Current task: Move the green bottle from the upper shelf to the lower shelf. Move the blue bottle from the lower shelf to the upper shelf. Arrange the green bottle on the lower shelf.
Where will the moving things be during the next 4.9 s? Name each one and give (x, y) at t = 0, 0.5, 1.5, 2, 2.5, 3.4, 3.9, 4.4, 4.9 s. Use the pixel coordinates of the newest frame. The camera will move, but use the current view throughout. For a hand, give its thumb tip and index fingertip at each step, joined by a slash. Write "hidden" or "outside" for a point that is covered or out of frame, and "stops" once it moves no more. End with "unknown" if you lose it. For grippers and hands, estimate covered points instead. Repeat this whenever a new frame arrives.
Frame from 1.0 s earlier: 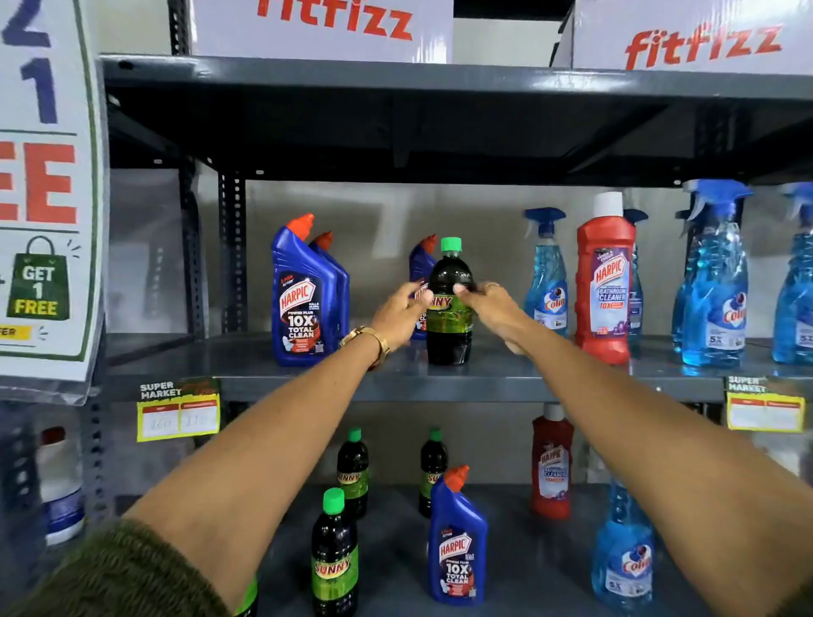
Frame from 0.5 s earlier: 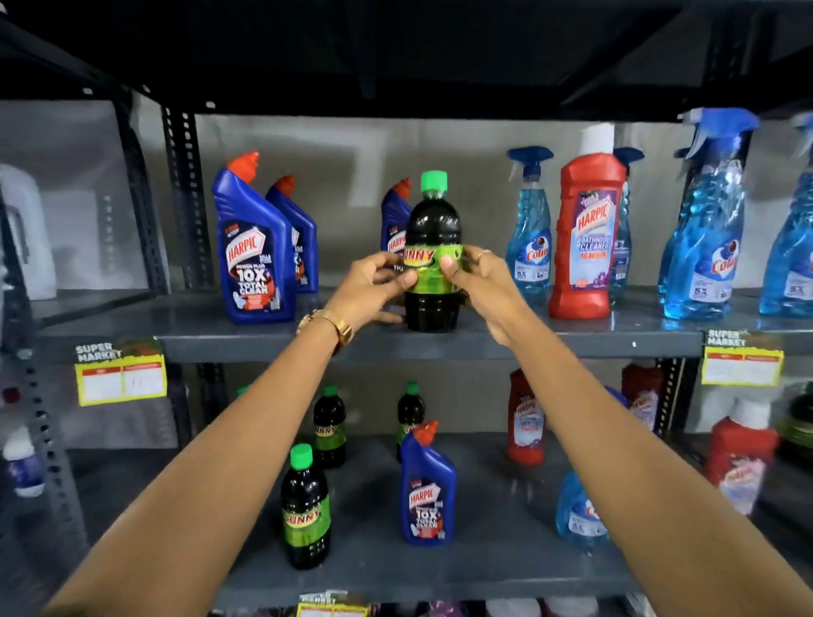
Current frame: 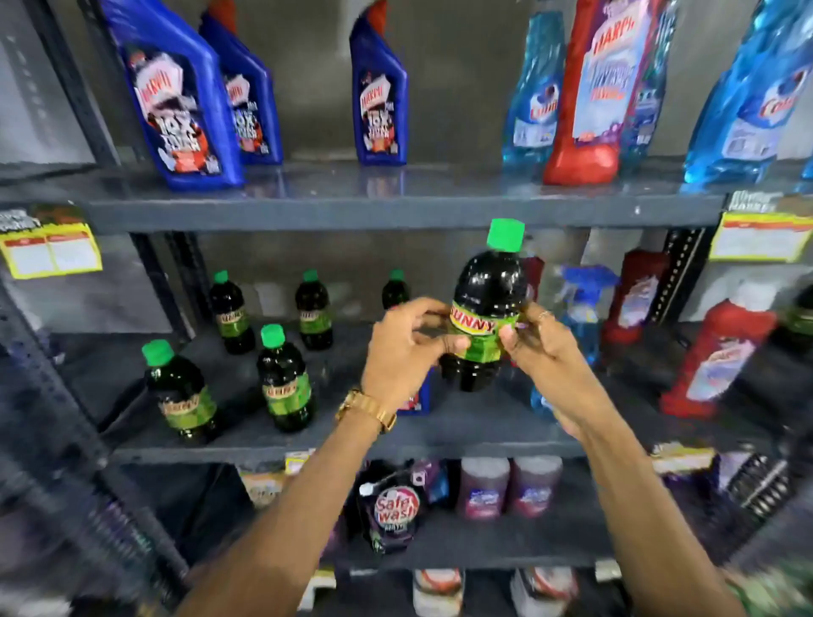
dark bottle with green cap and label: (485, 309) (488, 379) (442, 414) (442, 414) (442, 414) (442, 414) (465, 377) (410, 385) (406, 385)
blue Harpic bottle with orange cap: (415, 397) (415, 397) (418, 390) (410, 261) (384, 109) (386, 144) stops
left hand: (466, 343)/(460, 316) (470, 408)/(457, 391) (411, 400)/(405, 399) (390, 261)/(387, 255) (374, 85)/(369, 127) (385, 213)/(381, 196) (453, 395)/(451, 384) (396, 407)/(395, 389) (395, 408)/(387, 388)
right hand: (498, 329)/(492, 305) (477, 391)/(476, 372) (424, 427)/(435, 409) (416, 310)/(431, 305) (389, 147)/(406, 152) (452, 236)/(452, 223) (472, 403)/(480, 377) (418, 410)/(428, 386) (411, 409)/(424, 383)

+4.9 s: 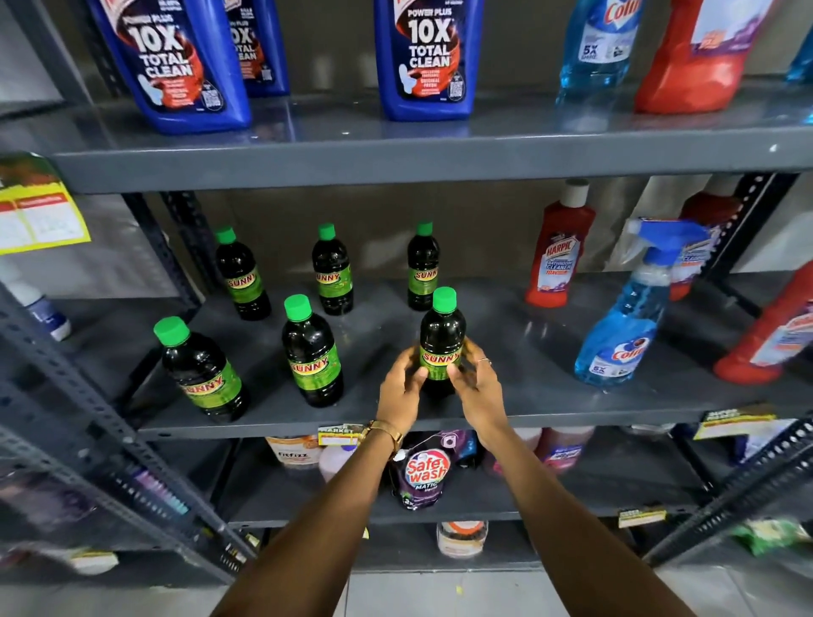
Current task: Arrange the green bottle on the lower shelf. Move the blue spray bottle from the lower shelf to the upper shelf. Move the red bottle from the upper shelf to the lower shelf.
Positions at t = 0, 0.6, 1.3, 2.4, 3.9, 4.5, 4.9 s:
blue Colin spray bottle: (629, 314) (629, 314) (673, 321) outside outside stops
red Harpic bottle with white cap: (700, 48) (700, 48) (700, 48) (700, 48) (643, 305) (615, 311) (686, 338)
left hand: (429, 368)/(418, 346) (592, 363)/(566, 331) (676, 380)/(650, 344) (566, 1)/outside (634, 347)/(625, 326) (623, 346)/(607, 341) (678, 302)/(662, 303)
right hand: (449, 369)/(460, 340) (640, 340)/(666, 328) (680, 363)/(682, 343) outside (661, 337)/(643, 322) (623, 338)/(620, 326) (742, 310)/(734, 293)

